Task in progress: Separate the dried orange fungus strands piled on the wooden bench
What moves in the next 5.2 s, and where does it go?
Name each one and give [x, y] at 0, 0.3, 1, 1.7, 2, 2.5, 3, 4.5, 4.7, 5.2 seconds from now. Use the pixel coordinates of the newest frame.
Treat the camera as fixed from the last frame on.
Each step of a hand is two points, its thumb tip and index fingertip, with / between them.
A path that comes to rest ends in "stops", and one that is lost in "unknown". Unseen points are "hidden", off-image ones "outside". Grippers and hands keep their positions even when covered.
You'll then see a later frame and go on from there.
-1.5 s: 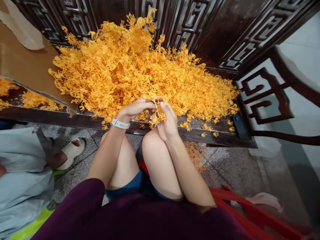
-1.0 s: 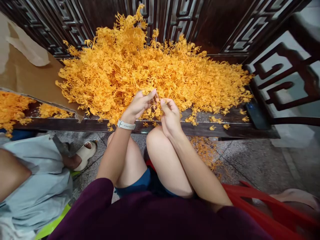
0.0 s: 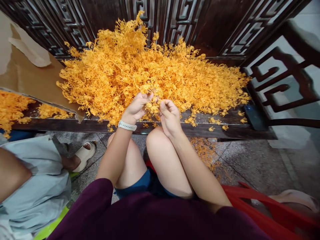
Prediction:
branched cluster of orange strands: [151, 101] [151, 105] [152, 106] [141, 89] [142, 89] [144, 92] [144, 96] [145, 94] [144, 95] [139, 93]
left hand: [158, 99]/[152, 101] [155, 99]/[148, 102] [154, 98]/[143, 102] [141, 86]/[142, 89] [145, 88]/[146, 88] [153, 94]/[153, 92] [148, 85]/[150, 94] [155, 92]/[152, 100] [154, 91]/[155, 102] [142, 80]/[145, 88]
right hand: [161, 101]/[161, 105] [158, 105]/[160, 110] [164, 108]/[166, 110] [171, 103]/[170, 96] [191, 83]/[194, 82] [175, 81]/[177, 77] [153, 101]/[157, 101] [153, 97]/[158, 101] [152, 99]/[156, 102] [150, 120]/[143, 121]

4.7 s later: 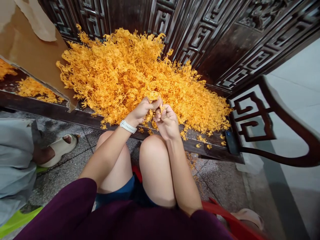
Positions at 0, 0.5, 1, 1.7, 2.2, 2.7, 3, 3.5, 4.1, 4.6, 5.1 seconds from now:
branched cluster of orange strands: [154, 102] [146, 97] [152, 101] [152, 102] [146, 96] [151, 101] [153, 101] [159, 105] [160, 104] [156, 103] [155, 104]
left hand: [165, 101]/[161, 111] [154, 87]/[152, 94] [164, 101]/[158, 104] [163, 100]/[154, 107] [155, 92]/[154, 97] [162, 101]/[156, 109] [162, 105]/[161, 101] [160, 113]/[167, 102] [165, 106]/[163, 109] [165, 105]/[159, 108] [164, 107]/[159, 108]
right hand: [161, 109]/[161, 111] [158, 128]/[148, 127] [158, 106]/[161, 108] [163, 112]/[164, 112] [185, 105]/[175, 102] [181, 106]/[178, 105] [171, 112]/[168, 107] [161, 110]/[164, 104] [167, 110]/[167, 107] [162, 111]/[162, 110] [164, 111]/[163, 113]

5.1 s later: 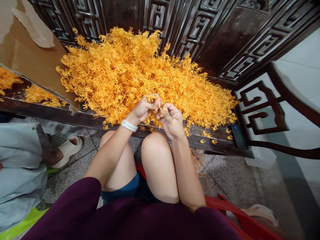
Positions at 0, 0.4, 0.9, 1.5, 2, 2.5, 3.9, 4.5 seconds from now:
branched cluster of orange strands: [154, 101] [146, 94] [156, 101] [161, 103] [158, 101] [142, 89] [160, 108] [160, 103]
small orange fragment: hidden [157, 132] [155, 162] stops
left hand: [163, 104]/[158, 106] [155, 90]/[155, 94] [164, 100]/[165, 100] [166, 108]/[166, 100] [165, 105]/[165, 95] [144, 85]/[143, 85] [168, 115]/[163, 115] [162, 93]/[161, 105]
right hand: [163, 108]/[163, 110] [157, 131]/[154, 127] [195, 102]/[179, 99] [171, 104]/[171, 106] [167, 108]/[170, 109] [149, 147]/[143, 143] [166, 106]/[167, 107] [163, 108]/[162, 110]

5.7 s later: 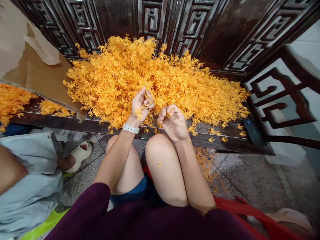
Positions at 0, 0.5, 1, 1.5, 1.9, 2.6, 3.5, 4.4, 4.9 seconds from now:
branched cluster of orange strands: [143, 107] [164, 106] [139, 89] [145, 92] [152, 96] [160, 103] [162, 104] [166, 107] [165, 110]
left hand: [144, 85]/[147, 97] [168, 102]/[165, 106] [144, 84]/[143, 93] [151, 89]/[145, 99] [157, 95]/[150, 104] [165, 103]/[164, 99] [166, 104]/[164, 102] [169, 103]/[166, 101] [169, 107]/[164, 108]
right hand: [168, 113]/[167, 114] [177, 108]/[174, 115] [143, 169]/[140, 167] [208, 97]/[190, 95] [169, 104]/[174, 99] [162, 111]/[167, 107] [168, 108]/[172, 109] [173, 105]/[174, 109] [171, 106]/[172, 111]

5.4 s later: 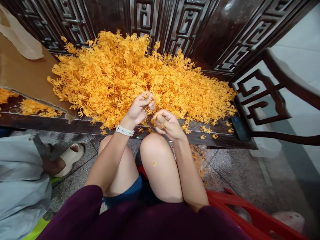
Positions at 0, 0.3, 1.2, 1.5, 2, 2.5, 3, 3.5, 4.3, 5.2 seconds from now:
branched cluster of orange strands: [147, 99] [144, 97] [149, 102] [149, 101] [150, 100] [149, 102] [156, 110] [157, 109] [158, 111] [153, 109]
small orange fragment: [154, 164] [154, 164] [154, 164] [154, 164] [153, 164] [267, 228] hidden hidden hidden hidden
left hand: [153, 96]/[149, 97] [152, 97]/[149, 98] [159, 103]/[155, 105] [157, 102]/[154, 104] [157, 102]/[153, 103] [157, 105]/[154, 105] [165, 116]/[162, 116] [165, 114]/[162, 112] [167, 114]/[162, 112] [163, 111]/[160, 112]
right hand: [159, 116]/[156, 119] [176, 112]/[164, 117] [187, 130]/[186, 127] [195, 110]/[186, 110] [157, 161]/[154, 162] [250, 177]/[251, 163] [163, 117]/[164, 116] [163, 117]/[164, 115] [161, 118]/[166, 118] [218, 113]/[204, 107]

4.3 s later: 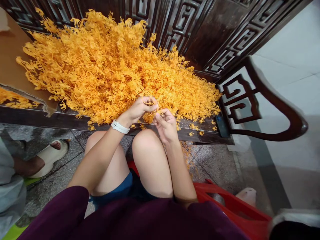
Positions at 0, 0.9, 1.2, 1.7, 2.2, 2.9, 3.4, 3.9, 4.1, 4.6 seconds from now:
branched cluster of orange strands: [152, 107] [148, 103] [152, 114] [172, 112] [168, 117] [182, 130] [196, 107] [201, 109] [197, 107] [197, 109]
left hand: [161, 110]/[156, 107] [158, 107]/[154, 107] [158, 120]/[156, 120] [177, 113]/[173, 112] [172, 122]/[165, 120] [185, 121]/[178, 124] [209, 100]/[202, 103] unknown
right hand: [155, 114]/[159, 114] [209, 111]/[197, 104] [175, 107]/[170, 105] [183, 103]/[179, 109] [177, 104]/[178, 115] [198, 122]/[185, 129] [236, 115]/[215, 117] [209, 111]/[201, 106] [203, 107]/[199, 106] [209, 107]/[209, 104]

